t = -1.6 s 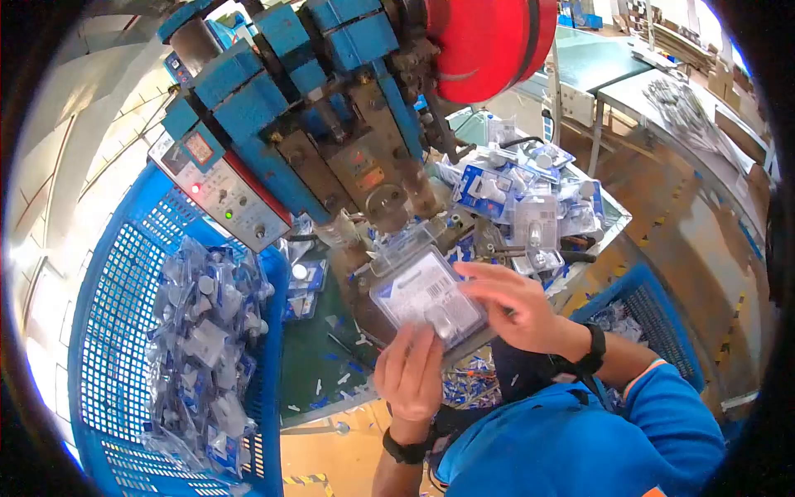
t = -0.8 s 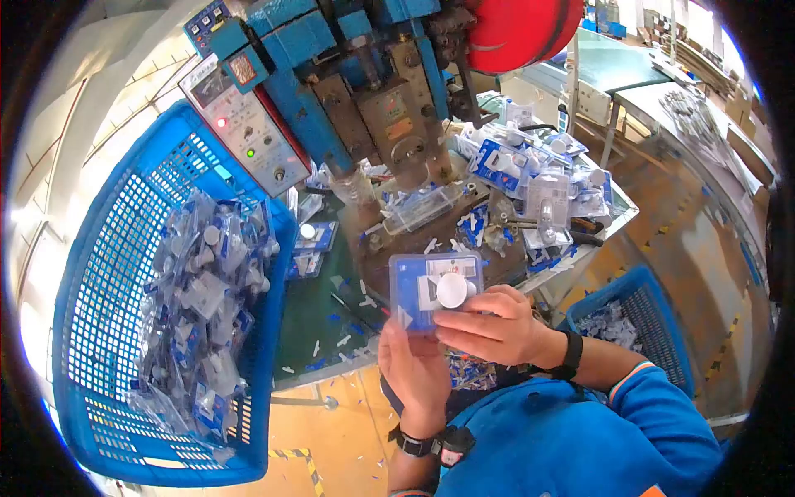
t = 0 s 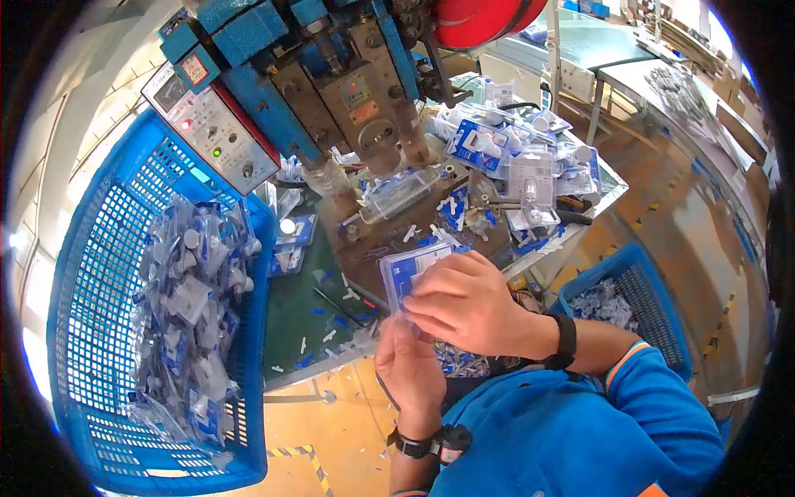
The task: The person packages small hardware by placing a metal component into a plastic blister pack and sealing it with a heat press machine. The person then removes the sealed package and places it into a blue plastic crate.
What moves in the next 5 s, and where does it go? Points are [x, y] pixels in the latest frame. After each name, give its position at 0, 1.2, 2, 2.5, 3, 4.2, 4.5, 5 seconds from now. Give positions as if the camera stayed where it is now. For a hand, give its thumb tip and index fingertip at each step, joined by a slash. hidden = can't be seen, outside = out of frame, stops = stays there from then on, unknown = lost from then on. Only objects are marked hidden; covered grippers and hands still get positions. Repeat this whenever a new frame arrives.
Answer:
clear blister pack with blue card: [420, 280] [394, 289] hidden hidden hidden hidden hidden hidden
clear blister pack with blue card: [286, 260] [286, 260] [286, 260] [292, 249] [280, 273] [412, 202] stops
left hand: [395, 326]/[409, 311] [360, 332]/[372, 307] [340, 320]/[340, 316] [306, 265]/[300, 235] [274, 296]/[267, 274] [412, 252]/[410, 229] [402, 243]/[403, 223] [411, 247]/[405, 224]
right hand: [419, 320]/[414, 307] [474, 305]/[453, 302] [644, 288]/[637, 254] [649, 451]/[593, 485] [504, 365]/[487, 364] [449, 227]/[437, 209] stops

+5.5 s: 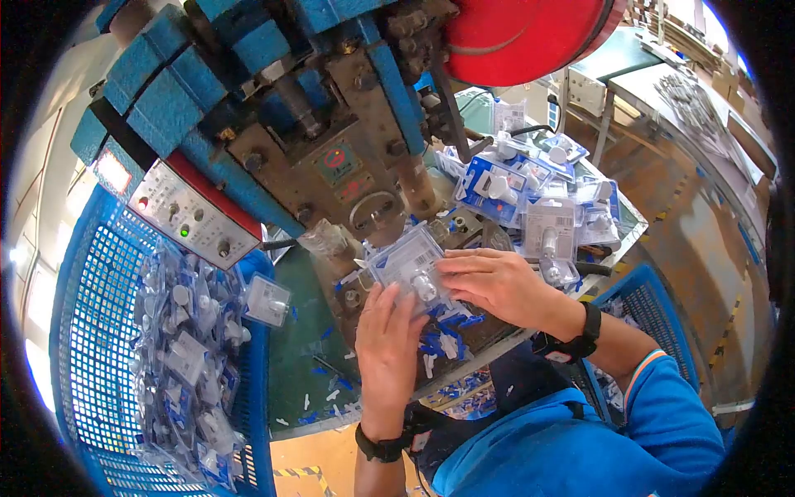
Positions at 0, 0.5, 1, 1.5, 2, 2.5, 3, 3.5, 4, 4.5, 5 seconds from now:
clear blister pack with blue card: [412, 272] [409, 272] [417, 270] [404, 265] [420, 300] [402, 411] [428, 433] [418, 427] [395, 419] [417, 446] hidden
left hand: [417, 319]/[408, 297] [417, 321]/[408, 297] [418, 321]/[410, 298] [416, 315]/[404, 288] [426, 343]/[416, 315] [401, 422]/[405, 374] [399, 405]/[412, 388] [387, 410]/[406, 387] [351, 415]/[375, 373] [365, 421]/[392, 383] [283, 352]/[268, 321]
right hand: [456, 298]/[449, 283] [454, 298]/[446, 281] [456, 300]/[449, 284] [454, 292]/[442, 279] [474, 332]/[461, 323] [450, 375]/[432, 326] [440, 405]/[432, 391] [441, 413]/[420, 407] [451, 486]/[438, 478] [467, 413]/[458, 371] [637, 341]/[633, 312]

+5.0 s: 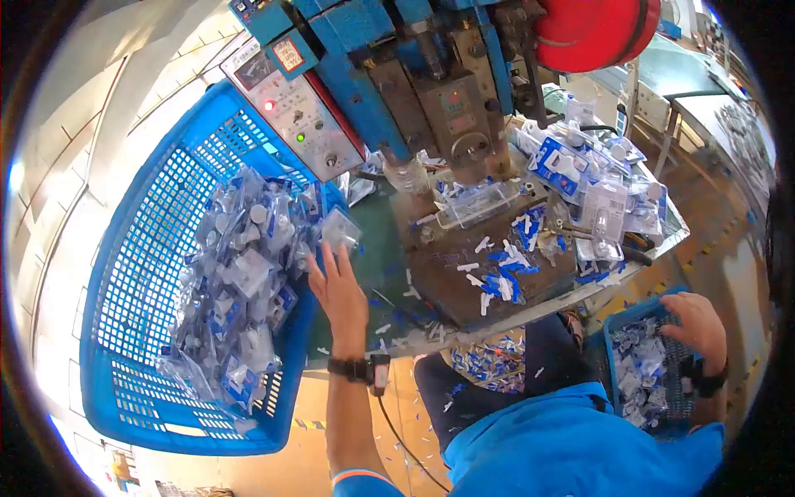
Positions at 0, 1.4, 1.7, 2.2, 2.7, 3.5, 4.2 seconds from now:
clear blister pack with blue card: [339, 232] [484, 234] [483, 228] stops
left hand: [347, 279]/[341, 246] [480, 278]/[474, 228] [486, 265]/[473, 226] [481, 257]/[482, 238] stops
right hand: [665, 333]/[665, 304] [532, 245]/[528, 234] [527, 242]/[522, 231] stops

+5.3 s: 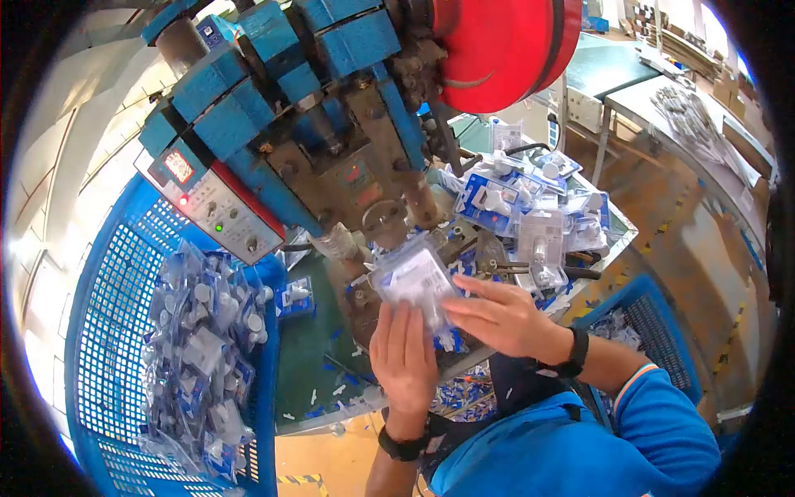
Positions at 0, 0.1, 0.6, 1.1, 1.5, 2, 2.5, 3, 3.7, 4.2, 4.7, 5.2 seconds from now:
clear blister pack with blue card: [416, 286] [416, 315] [421, 370] [413, 370] [399, 374] [392, 385] [400, 389] [396, 389] [384, 394] [562, 346] hidden hidden
left hand: [419, 333]/[416, 308] [422, 347]/[413, 320] [404, 404]/[401, 360] [394, 387]/[408, 369] [386, 395]/[396, 374] [374, 415]/[382, 386] [383, 415]/[393, 391] [381, 418]/[384, 394] [361, 416]/[369, 397] [356, 420]/[336, 406] [219, 463]/[209, 455] [248, 451]/[222, 443]
right hand: [465, 325]/[457, 317] [465, 349]/[456, 341] [445, 358]/[427, 324] [416, 385]/[422, 366] [404, 385]/[408, 382] [401, 400]/[394, 379] [406, 397]/[414, 394] [406, 402]/[398, 377] [422, 447]/[421, 438] [582, 357]/[570, 342] [598, 350]/[596, 324] [545, 379]/[534, 358]

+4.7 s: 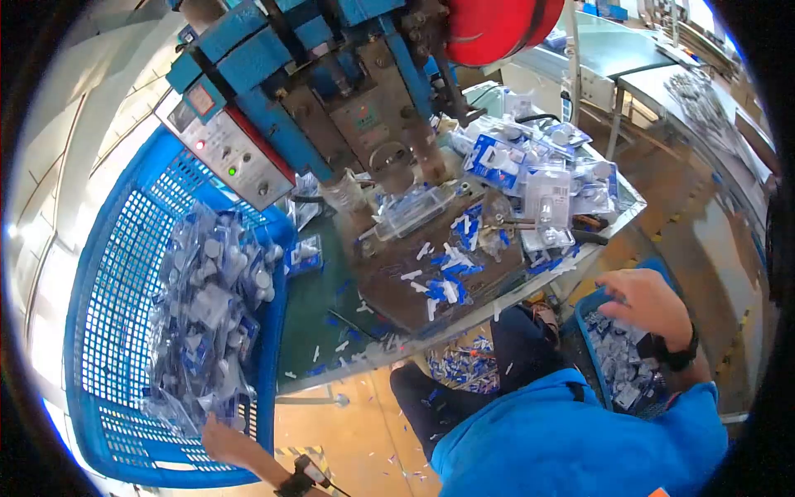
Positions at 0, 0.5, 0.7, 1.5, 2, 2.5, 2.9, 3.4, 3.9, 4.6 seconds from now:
clear blister pack with blue card: [221, 408] [217, 411] [221, 411] [455, 319] [423, 219] stops
left hand: [218, 423]/[208, 415] [247, 410]/[221, 400] [225, 421]/[206, 403] [420, 284]/[420, 255] [424, 269]/[418, 245] stops
right hand: [604, 313]/[603, 286] [549, 340]/[539, 316] [538, 346]/[528, 324] [505, 310]/[482, 302] [463, 240]/[455, 228] [453, 244]/[451, 232] stops

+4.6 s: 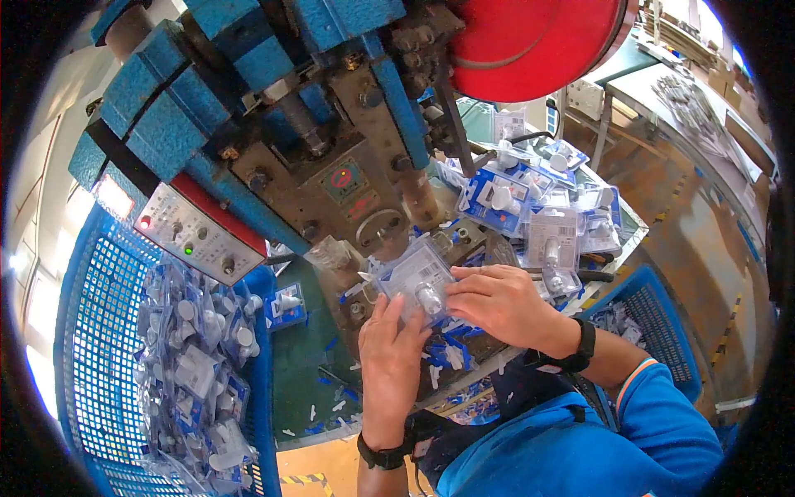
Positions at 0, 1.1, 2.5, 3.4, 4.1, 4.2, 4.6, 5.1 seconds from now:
clear blister pack with blue card: [416, 282] [411, 279] [427, 393] [415, 375] [398, 366] [395, 371] [399, 404] [415, 417]
left hand: [420, 334]/[418, 311] [418, 326]/[407, 293] [384, 427]/[391, 401] [403, 417]/[400, 388] [385, 407]/[401, 384] [372, 414]/[393, 391] [370, 415]/[386, 391] [379, 420]/[407, 404]
right hand: [457, 313]/[455, 302] [457, 308]/[453, 301] [445, 430]/[430, 425] [418, 407]/[414, 400] [410, 410]/[413, 405] [409, 412]/[408, 417] [409, 419]/[393, 414] [422, 436]/[420, 434]

